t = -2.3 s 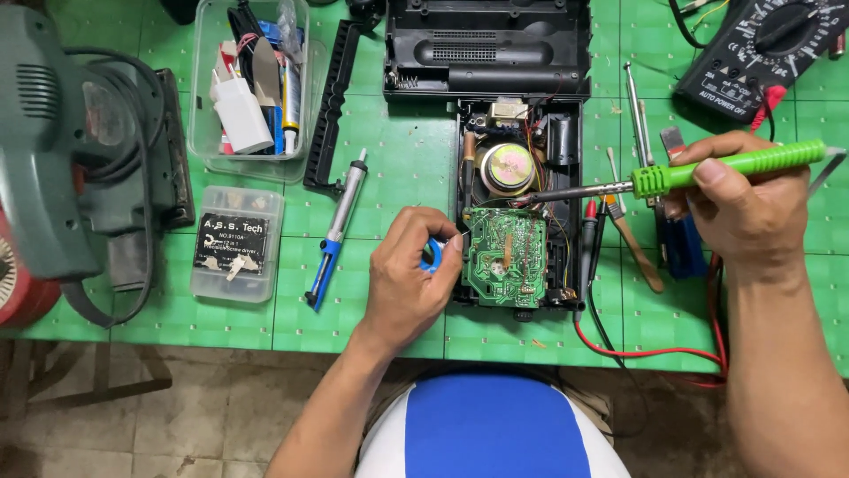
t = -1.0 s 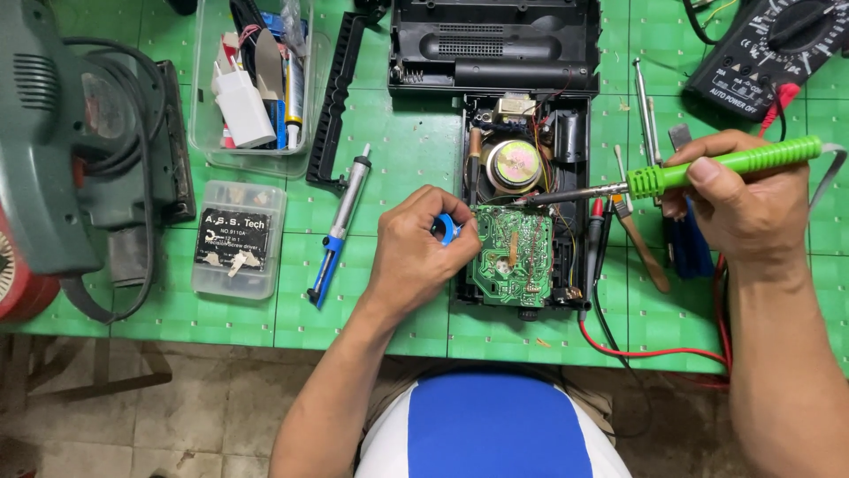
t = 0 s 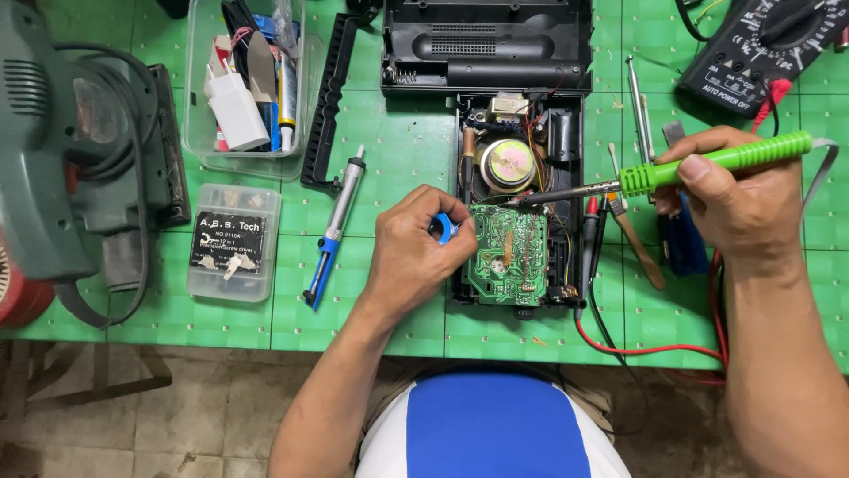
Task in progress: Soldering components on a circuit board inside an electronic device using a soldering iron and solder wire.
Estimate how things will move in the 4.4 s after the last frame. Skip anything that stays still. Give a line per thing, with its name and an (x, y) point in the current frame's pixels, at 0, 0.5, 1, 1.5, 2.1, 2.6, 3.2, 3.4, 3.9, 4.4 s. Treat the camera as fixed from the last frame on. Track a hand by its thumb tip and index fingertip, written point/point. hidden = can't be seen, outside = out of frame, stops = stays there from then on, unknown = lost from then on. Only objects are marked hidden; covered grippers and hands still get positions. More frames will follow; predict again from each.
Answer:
green-handled soldering iron: (659, 175) (658, 176) (663, 174) (663, 179) (660, 179) (657, 179) (666, 179) (664, 179) (697, 170) (700, 172)
blue spool of solder wire: (442, 228) (443, 228) (439, 228) (440, 229) (443, 228) (443, 228) (431, 229) (428, 230) (418, 247) (419, 254)
left hand: (466, 224)/(462, 227) (466, 224)/(464, 227) (464, 221)/(460, 227) (464, 225)/(460, 229) (468, 224)/(464, 227) (468, 226)/(464, 229) (457, 220)/(453, 226) (455, 219)/(451, 225) (449, 229)/(442, 234) (443, 235)/(436, 238)
right hand: (683, 164)/(666, 159) (682, 164)/(667, 159) (685, 163)/(669, 158) (688, 168)/(670, 161) (684, 169)/(667, 163) (684, 168)/(666, 163) (689, 169)/(672, 162) (691, 169)/(673, 163) (735, 156)/(712, 153) (735, 161)/(714, 155)

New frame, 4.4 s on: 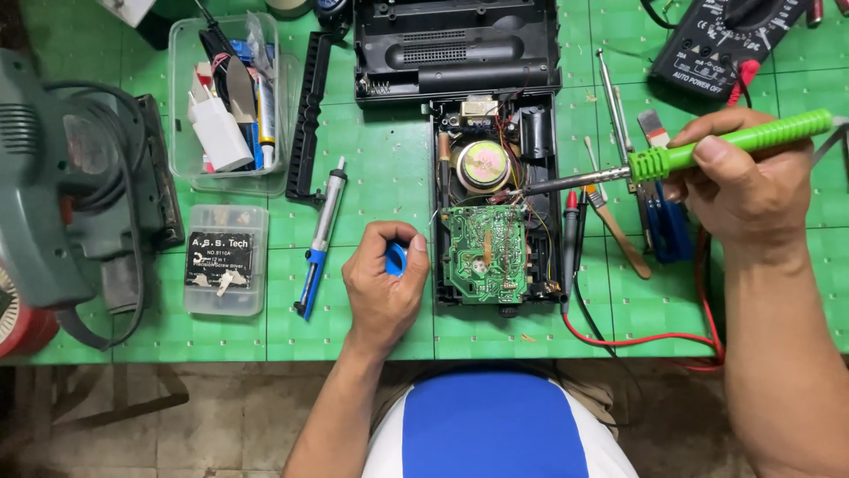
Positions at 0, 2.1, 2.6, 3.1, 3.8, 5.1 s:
green-handled soldering iron: (669, 159) (667, 158) (670, 160) (670, 156) (705, 147) (716, 226)
blue spool of solder wire: (395, 259) (372, 284) (372, 284) (372, 284) (377, 282) (397, 292)
right hand: (699, 146)/(681, 142) (702, 145)/(681, 139) (706, 151)/(685, 143) (709, 146)/(689, 138) (745, 133)/(723, 132) (755, 231)/(739, 222)

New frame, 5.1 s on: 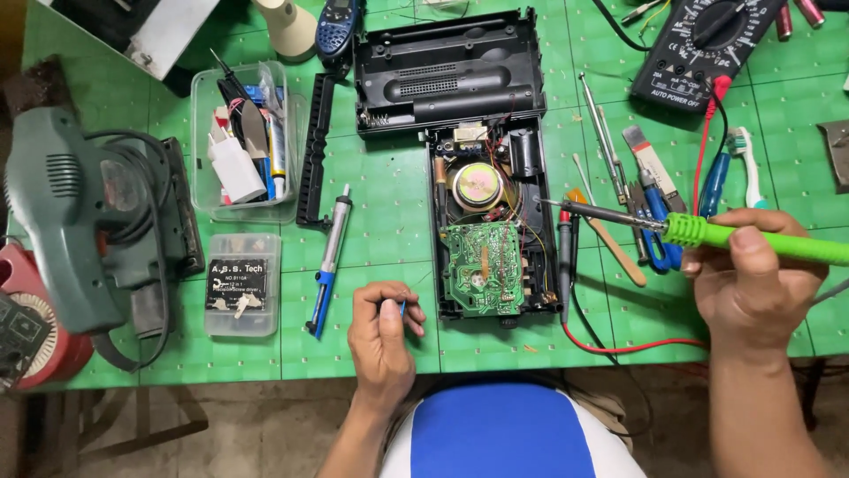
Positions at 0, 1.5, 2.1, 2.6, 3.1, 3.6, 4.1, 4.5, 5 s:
green-handled soldering iron: (700, 232) (695, 224) (694, 224) (694, 224) (691, 225) (646, 248) (647, 201) (627, 172) (612, 178)
blue spool of solder wire: (399, 308) (393, 299) (393, 298) (394, 299) (390, 307) (413, 295) (417, 295) (421, 296) (425, 295)
left hand: (389, 304)/(403, 299) (393, 284)/(401, 286) (403, 285)/(410, 283) (404, 285)/(412, 283) (402, 286)/(406, 291) (432, 272)/(427, 275) (437, 272)/(433, 277) (441, 273)/(437, 278) (444, 271)/(440, 275)
right hand: (737, 235)/(723, 228) (732, 227)/(720, 220) (730, 225)/(718, 221) (727, 225)/(716, 222) (727, 227)/(713, 224) (675, 247)/(664, 239) (676, 189)/(660, 185) (651, 153)/(635, 152) (631, 160)/(617, 159)

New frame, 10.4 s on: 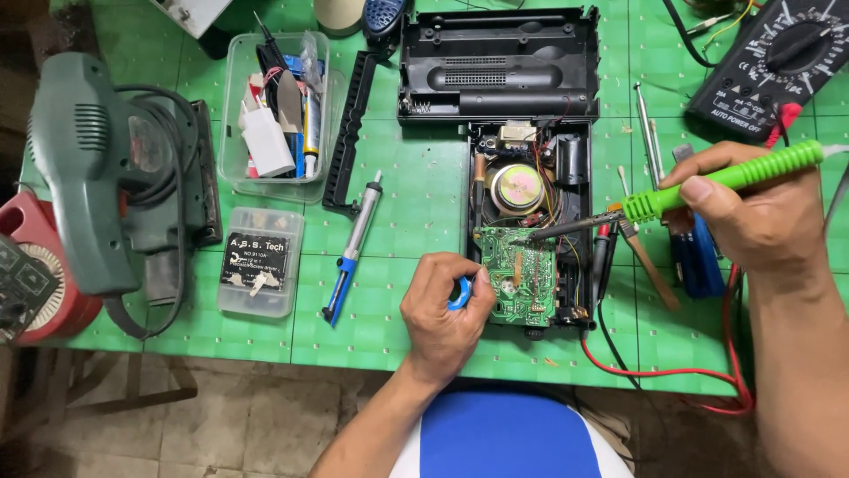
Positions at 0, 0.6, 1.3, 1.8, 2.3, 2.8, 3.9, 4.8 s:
green-handled soldering iron: (661, 200) (659, 201) (660, 201) (670, 196) (673, 198) (716, 194) (772, 285) (732, 303)
blue spool of solder wire: (459, 293) (460, 293) (462, 292) (456, 292) (455, 293) (443, 307) (469, 331) (479, 298)
left hand: (481, 269)/(478, 272) (482, 270)/(480, 272) (483, 269)/(480, 270) (478, 268)/(476, 272) (478, 269)/(476, 271) (463, 284)/(456, 287) (498, 311)/(491, 310) (509, 281)/(505, 278)
right hand: (682, 183)/(671, 183) (683, 182)/(669, 183) (682, 184)/(669, 183) (696, 182)/(680, 180) (699, 182)/(684, 178) (753, 178)/(728, 169) (817, 288)/(791, 279) (769, 304)/(749, 297)

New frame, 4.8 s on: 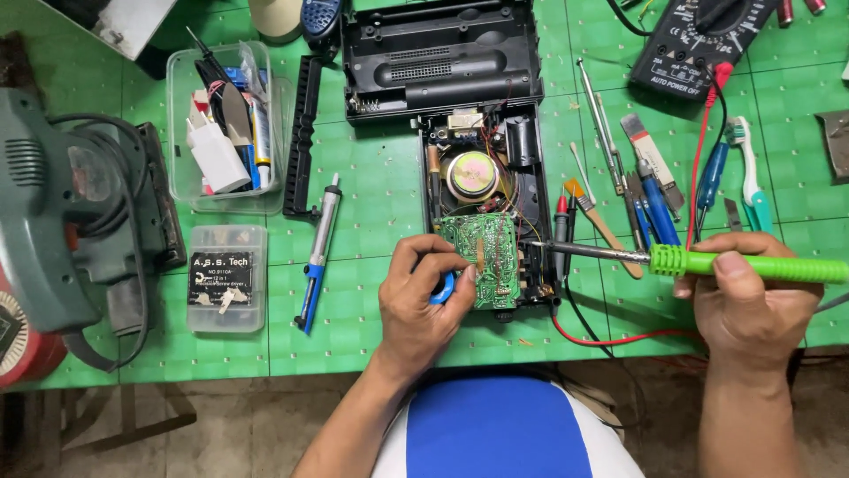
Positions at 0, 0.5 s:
blue spool of solder wire: (442, 287) (422, 282)
left hand: (470, 267)/(465, 264) (451, 261)/(445, 260)

